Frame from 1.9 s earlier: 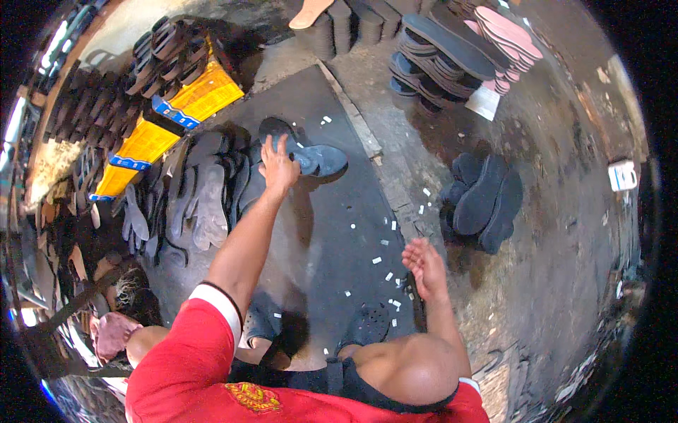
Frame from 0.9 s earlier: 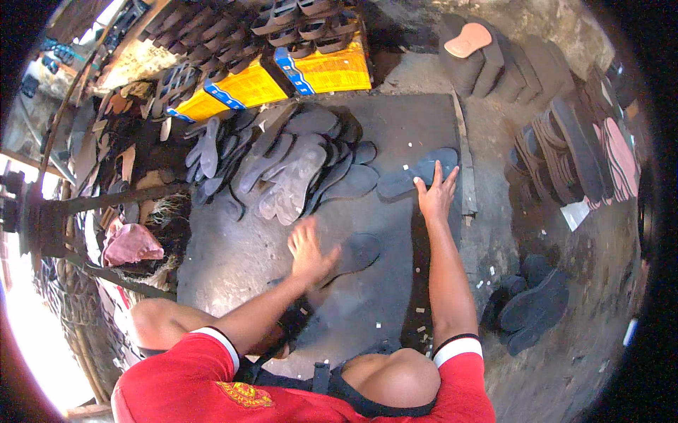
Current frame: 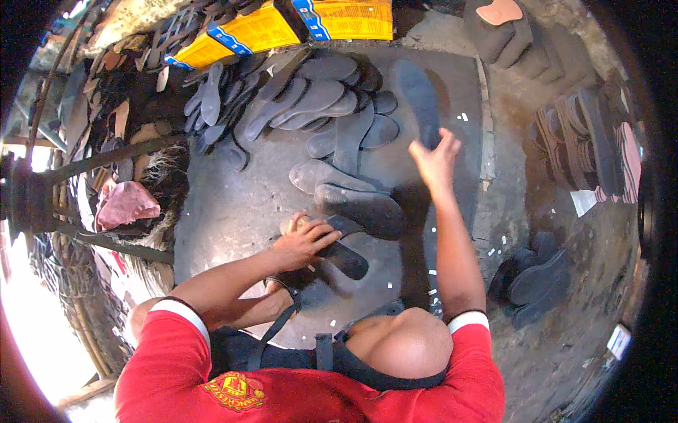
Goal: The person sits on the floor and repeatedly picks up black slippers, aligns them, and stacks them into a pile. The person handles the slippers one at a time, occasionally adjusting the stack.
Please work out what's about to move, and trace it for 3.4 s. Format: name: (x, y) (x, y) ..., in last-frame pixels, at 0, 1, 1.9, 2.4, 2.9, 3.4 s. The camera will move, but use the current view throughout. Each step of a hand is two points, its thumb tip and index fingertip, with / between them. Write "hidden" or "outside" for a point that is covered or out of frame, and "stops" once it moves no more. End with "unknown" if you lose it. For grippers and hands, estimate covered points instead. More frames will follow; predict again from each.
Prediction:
bundle of black slipper soles: (417, 104) (365, 208) (426, 217) (419, 285) (420, 280) (566, 294)
left hand: (316, 266)/(338, 240) (349, 228)/(367, 202) (261, 70)/(250, 63) (399, 273)/(431, 242) (400, 274)/(423, 263) (565, 280)/(559, 252)
right hand: (406, 150)/(432, 135) (387, 224)/(391, 205) (416, 240)/(438, 229) (413, 302)/(439, 283) (410, 299)/(439, 291) (573, 319)/(569, 313)

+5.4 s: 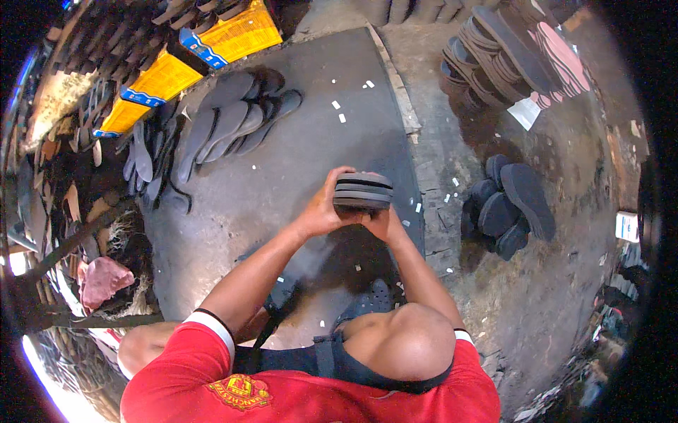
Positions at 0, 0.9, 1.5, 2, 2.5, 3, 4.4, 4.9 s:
bundle of black slipper soles: (362, 194) (349, 212) (356, 224) (479, 246) (505, 215) (512, 211) stops
left hand: (367, 221)/(351, 167) (327, 220)/(336, 194) (335, 214)/(344, 188) (460, 242)/(466, 206) (499, 160)/(490, 155) (332, 96)/(313, 72) (286, 183)/(299, 146) (286, 117)/(281, 82)
right hand: (350, 212)/(364, 178) (358, 234)/(370, 214) (360, 243)/(381, 223) (480, 251)/(484, 230) (524, 243)/(517, 236) (551, 311)/(547, 310) (403, 163)/(420, 158) (327, 197)/(333, 173)

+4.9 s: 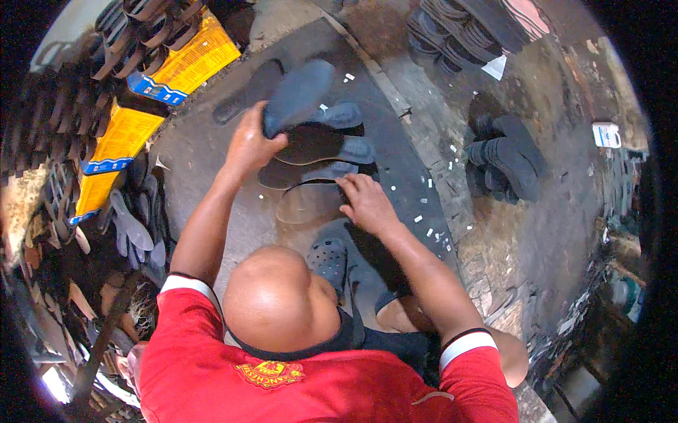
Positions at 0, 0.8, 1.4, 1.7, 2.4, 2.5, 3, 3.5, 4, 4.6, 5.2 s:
bundle of black slipper soles: hidden (305, 129) (356, 142) (412, 174) (383, 193) (390, 203) (382, 205) (543, 168) (531, 170) (540, 170) (540, 170)
bundle of black slipper soles: hidden hidden hidden hidden hidden hidden hidden (310, 135) (202, 189) (354, 177) (389, 193)
left hand: (280, 138)/(261, 103) (265, 177)/(253, 172) (317, 135)/(314, 115) (342, 182)/(354, 153) (367, 201)/(378, 172) (372, 209)/(390, 179) (359, 199)/(373, 180) (297, 163)/(279, 130) (215, 203)/(188, 202) (347, 206)/(337, 167) (360, 195)/(389, 160)
right hand: (346, 204)/(345, 180) (341, 151)/(336, 115) (379, 178)/(395, 146) (409, 201)/(433, 183) (378, 217)/(401, 197) (378, 218)/(404, 199) (377, 223)/(400, 204) (552, 161)/(539, 167) (541, 146)/(548, 157) (333, 206)/(350, 165) (391, 214)/(411, 190)

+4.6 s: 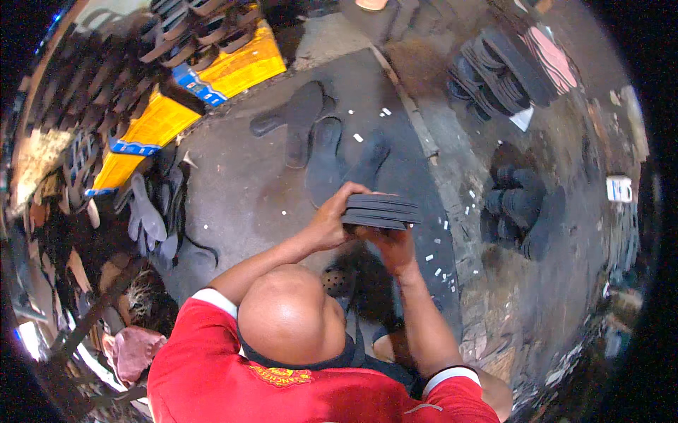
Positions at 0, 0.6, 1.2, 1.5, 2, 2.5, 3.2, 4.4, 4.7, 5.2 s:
bundle of black slipper soles: (379, 211) (409, 229) (398, 221) (513, 202) (531, 201) (541, 208) stops
bundle of black slipper soles: hidden hidden hidden hidden hidden hidden hidden (369, 218) (372, 191) (483, 122)
bundle of black slipper soles: hidden hidden hidden hidden hidden hidden (317, 156) (305, 160) (288, 174) (288, 174)
left hand: (368, 237)/(364, 199) (380, 228)/(412, 198) (373, 219)/(388, 198) (475, 200)/(493, 179) (526, 190)/(513, 183) (501, 168)/(494, 141) (316, 180)/(308, 136) (312, 173)/(301, 159) (295, 183)/(286, 172) (274, 190)/(265, 185)
right hand: (355, 235)/(376, 199) (405, 249)/(427, 230) (394, 248)/(411, 229) (508, 209)/(525, 192) (547, 223)/(537, 226) (570, 239)/(568, 239) (378, 174)/(369, 157) (387, 232)/(388, 211) (382, 216)/(386, 197) (480, 145)/(492, 130)

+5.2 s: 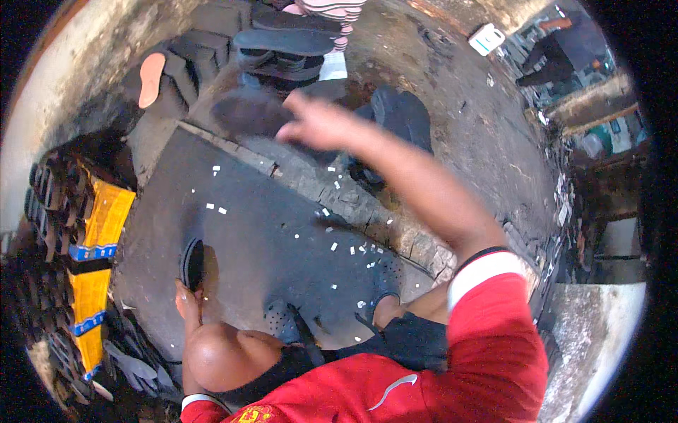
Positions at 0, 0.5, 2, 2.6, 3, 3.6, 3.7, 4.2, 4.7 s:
bundle of black slipper soles: (270, 118) (384, 112) hidden hidden hidden hidden hidden (397, 108) (397, 108)
bundle of black slipper soles: (193, 264) (175, 176) hidden hidden hidden hidden hidden (401, 136) (401, 136)
heap of loose black soles: (138, 368) (138, 368) (138, 368) (141, 340) (155, 307) (181, 290) (179, 280) stops
bundle of black slipper soles: hidden hidden hidden hidden hidden hidden hidden (180, 301) (262, 220)
left hand: (191, 284)/(185, 284) (183, 215)/(169, 186) (131, 321)/(121, 328) (132, 350)/(118, 356) (167, 326)/(148, 333) (193, 294)/(188, 271) (191, 300)/(185, 271) (197, 324)/(167, 300) (260, 240)/(229, 240)
right hand: (279, 139)/(287, 115) (399, 114)/(393, 102) (396, 90)/(395, 71) (245, 218)/(241, 195) (198, 274)/(197, 251) (215, 222)/(219, 195) (225, 201)/(225, 172) (252, 223)/(248, 206) (258, 218)/(262, 221)

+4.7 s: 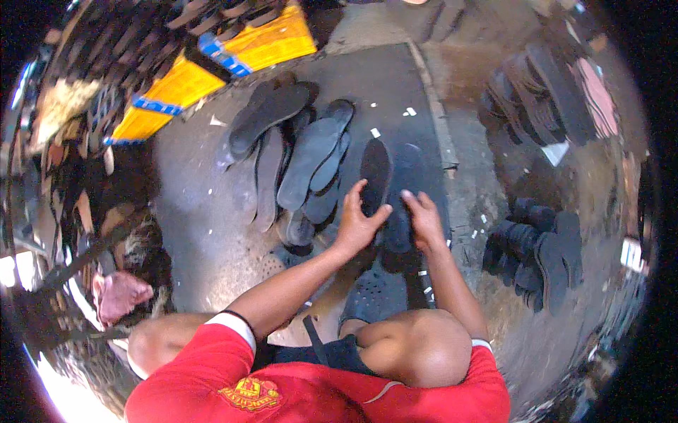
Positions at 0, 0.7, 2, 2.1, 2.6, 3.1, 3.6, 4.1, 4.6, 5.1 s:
bundle of black slipper soles: (404, 196) (388, 189) (413, 176) (414, 174) (413, 205) (418, 243) (556, 273) (564, 282) stops
bundle of black slipper soles: hidden hidden hidden hidden hidden hidden (367, 170) (393, 185) (436, 184) (360, 224)
left hand: (388, 210)/(364, 179) (357, 180)/(335, 155) (268, 183)/(250, 180) (269, 184)/(249, 181) (383, 205)/(372, 162) (410, 246)/(429, 227) (381, 176)/(369, 144) (382, 215)/(374, 177) (370, 177)/(355, 155) (348, 236)/(349, 206)
right hand: (405, 191)/(402, 194) (394, 188)/(394, 184) (413, 206)/(439, 189) (410, 208)/(434, 189) (403, 244)/(433, 228) (413, 260)/(437, 250) (569, 277)/(560, 277) (582, 278)/(584, 293) (416, 206)/(427, 194) (381, 220)/(363, 204)

